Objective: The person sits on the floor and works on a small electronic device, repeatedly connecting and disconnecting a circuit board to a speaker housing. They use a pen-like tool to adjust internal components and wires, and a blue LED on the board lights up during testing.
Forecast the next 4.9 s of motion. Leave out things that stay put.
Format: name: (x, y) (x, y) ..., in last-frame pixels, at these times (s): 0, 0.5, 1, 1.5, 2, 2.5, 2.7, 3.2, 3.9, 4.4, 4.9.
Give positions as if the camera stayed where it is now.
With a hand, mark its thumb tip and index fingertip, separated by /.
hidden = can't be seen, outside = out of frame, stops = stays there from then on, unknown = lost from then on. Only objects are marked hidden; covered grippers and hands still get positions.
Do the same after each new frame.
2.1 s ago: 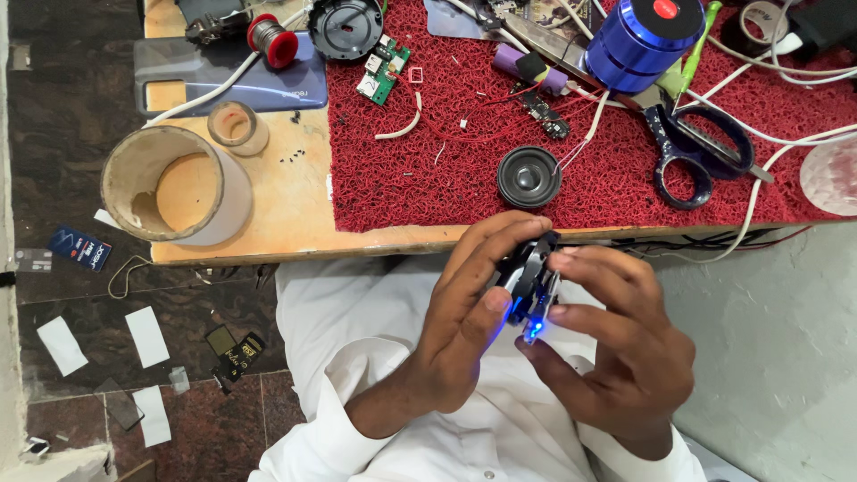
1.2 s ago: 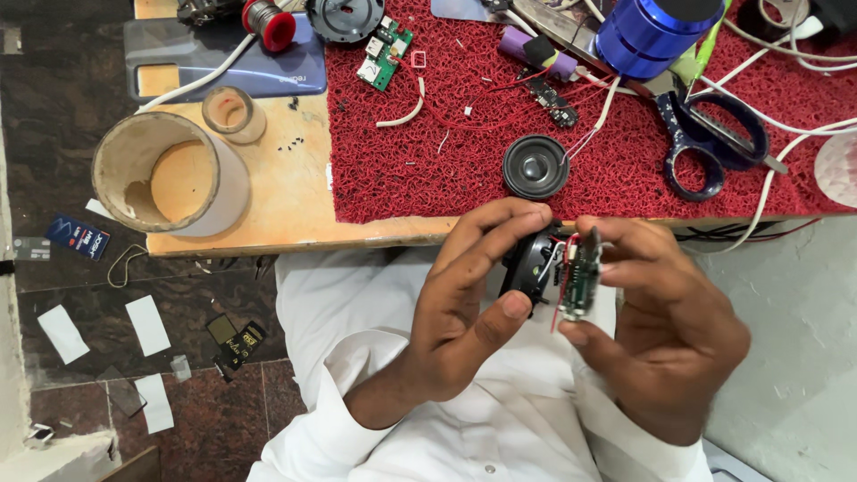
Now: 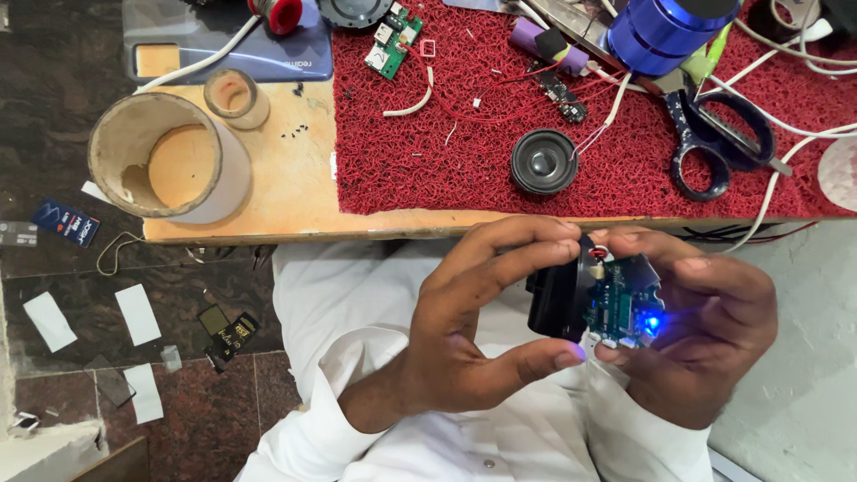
round black speaker housing with green battery: (558, 288) (562, 286) (568, 286) (575, 290) (572, 291) (573, 292) (555, 287) (546, 284) (546, 308) (553, 309) (563, 295)
green circuit board with blue LED: (623, 301) (601, 297) (601, 297) (607, 303) (657, 317) (671, 294) (659, 279) (624, 285) (575, 317) (582, 294) (581, 290)
left hand: (578, 367)/(561, 260) (581, 362)/(567, 265) (581, 353)/(568, 271) (578, 367)/(557, 268) (551, 352)/(541, 247) (526, 301)/(550, 234) (503, 268)/(537, 227) (510, 255)/(531, 249) (530, 307)/(518, 282) (544, 312)/(524, 276) (562, 320)/(552, 261)
right hand: (590, 354)/(683, 274) (572, 343)/(622, 279) (580, 341)/(626, 291) (587, 343)/(637, 312) (638, 367)/(730, 291) (702, 344)/(687, 245) (720, 311)/(661, 229) (665, 338)/(634, 249) (573, 367)/(588, 294) (590, 362)/(598, 285) (604, 288)/(600, 260)

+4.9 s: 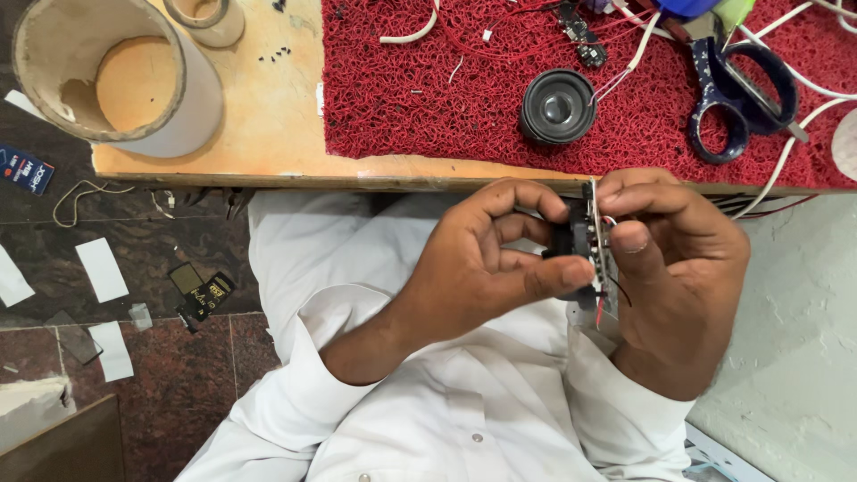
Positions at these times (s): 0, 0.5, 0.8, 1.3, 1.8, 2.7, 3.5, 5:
round black speaker housing with green battery: (573, 250) (567, 224) (555, 216) (562, 219) (545, 215) (544, 235) (555, 235) (558, 227)
green circuit board with blue LED: (596, 244) (627, 235) (623, 218) (649, 210) (637, 213) (625, 239) (596, 249) (590, 234)
left hand: (571, 276)/(561, 215) (579, 284)/(558, 202) (576, 272)/(552, 190) (541, 248)/(544, 170) (516, 230)/(534, 162) (524, 211)/(549, 179) (575, 302)/(552, 191) (556, 291)/(552, 198)
right hand: (626, 240)/(616, 213) (685, 261)/(681, 194) (654, 245)/(680, 194) (704, 203)/(704, 154) (688, 204)/(686, 173) (619, 247)/(653, 252) (582, 304)/(621, 272) (562, 288)/(601, 242)

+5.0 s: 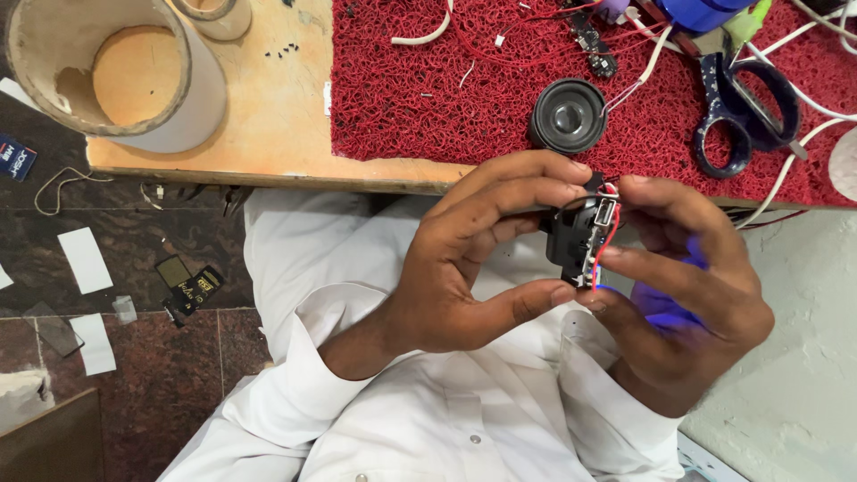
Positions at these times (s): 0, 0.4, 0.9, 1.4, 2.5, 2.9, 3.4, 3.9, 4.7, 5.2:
round black speaker housing with green battery: (569, 233) (564, 231) (558, 218) (560, 222) (558, 214) (561, 223) (565, 230) stops
green circuit board with blue LED: (600, 241) (594, 239) (588, 235) (656, 205) (587, 228) (587, 234) (608, 247) (596, 242) (594, 241) (601, 236)
small black plastic switch cap: hidden hidden hidden (653, 208) (596, 221) hidden hidden hidden hidden hidden
left hand: (565, 297)/(565, 204) (561, 294)/(559, 201) (553, 277)/(545, 184) (540, 256)/(545, 175) (560, 284)/(550, 179) (568, 286)/(558, 190) (565, 286)/(559, 194) (565, 296)/(567, 185) (567, 292)/(567, 186) (575, 302)/(570, 188)
right hand: (571, 293)/(611, 249) (569, 289)/(606, 248) (575, 278)/(616, 225) (719, 225)/(672, 237) (599, 246)/(620, 206) (593, 243)/(616, 214) (622, 247)/(633, 219) (605, 237)/(619, 223) (605, 234)/(612, 225) (615, 230)/(625, 214)

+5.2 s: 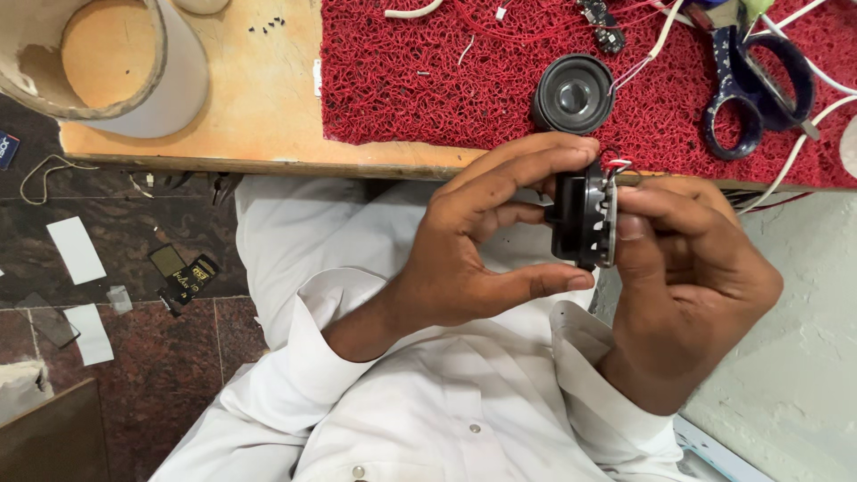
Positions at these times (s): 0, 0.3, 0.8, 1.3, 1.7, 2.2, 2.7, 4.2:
round black speaker housing with green battery: (576, 214) (577, 218) (579, 226) (583, 221) (596, 222) (596, 230) (586, 219) (577, 219)
green circuit board with blue LED: (609, 220) (609, 221) (613, 230) (623, 234) (620, 236) (618, 236) (613, 222) (635, 202)
left hand: (581, 290)/(579, 167) (583, 292)/(578, 168) (581, 295)/(583, 179) (582, 288)/(582, 200) (583, 282)/(584, 219) (585, 280)/(587, 242) (580, 284)/(576, 198) (549, 211)/(576, 168)
right hand: (625, 212)/(636, 196) (618, 209)/(628, 200) (625, 214)/(633, 206) (635, 216)/(643, 210) (636, 216)/(643, 213) (634, 220)/(638, 221) (628, 213)/(635, 202) (654, 200)/(650, 192)

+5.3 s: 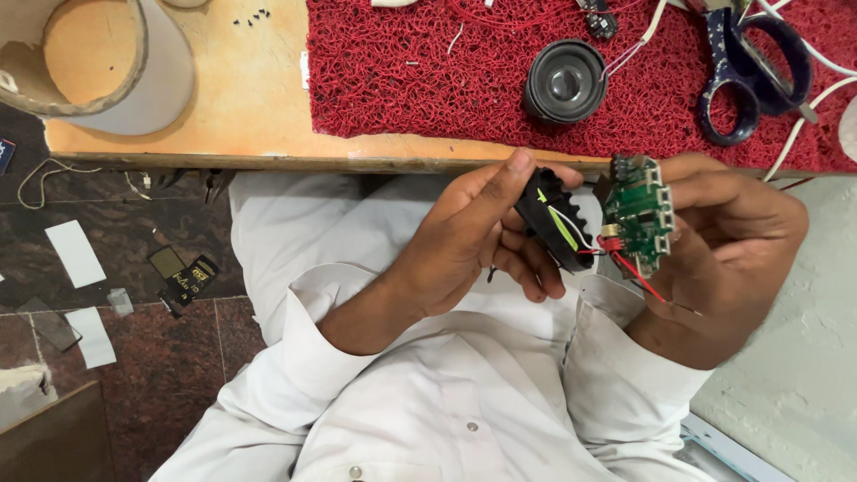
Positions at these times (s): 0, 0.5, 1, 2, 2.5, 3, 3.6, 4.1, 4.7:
round black speaker housing with green battery: (554, 221) (552, 240) (553, 236) (549, 233) (548, 248) (546, 191) (552, 206) (552, 217) (553, 194)
green circuit board with blue LED: (639, 214) (580, 236) (594, 205) (582, 214) (574, 241) (660, 187) (578, 204) (575, 204) (658, 217)
left hand: (511, 155)/(575, 186) (529, 164)/(563, 229) (529, 177)/(565, 162) (532, 174)/(580, 169) (540, 192)/(587, 167) (552, 223)/(513, 118) (572, 269)/(547, 134) (570, 265)/(564, 132) (559, 262)/(546, 121)
right hand: (663, 219)/(653, 208) (595, 237)/(609, 214) (618, 204)/(614, 195) (600, 212)/(600, 201) (587, 245)/(595, 227) (680, 207)/(683, 200) (608, 200)/(609, 180) (587, 210)/(592, 176) (713, 239)/(658, 202)

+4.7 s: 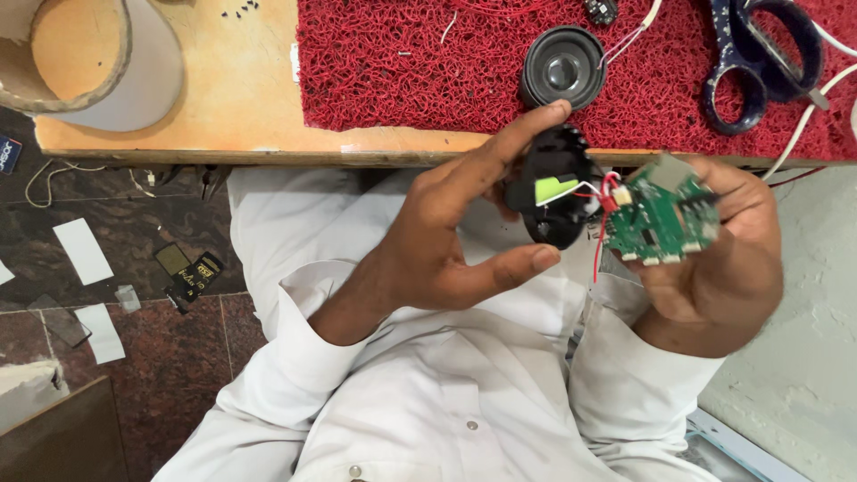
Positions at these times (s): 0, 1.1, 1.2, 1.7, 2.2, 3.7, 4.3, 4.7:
round black speaker housing with green battery: (550, 189) (555, 205) (552, 205) (563, 194) (551, 176) (390, 171) (422, 173) (415, 172)
green circuit board with blue LED: (662, 212) (663, 247) (645, 244) (543, 260) (549, 244) (425, 246) (466, 237) (462, 232)
left hand: (556, 259)/(542, 114) (548, 209)/(581, 180) (543, 198)/(579, 183) (529, 189)/(594, 186) (502, 185)/(575, 160) (347, 222)/(405, 113) (410, 235)/(412, 114) (412, 229)/(404, 113)
right hand: (718, 234)/(661, 196) (684, 233)/(657, 229) (669, 228)/(634, 226) (659, 205)/(637, 187) (695, 215)/(700, 194) (545, 15)/outside (494, 238)/(493, 202) (483, 275)/(481, 196)

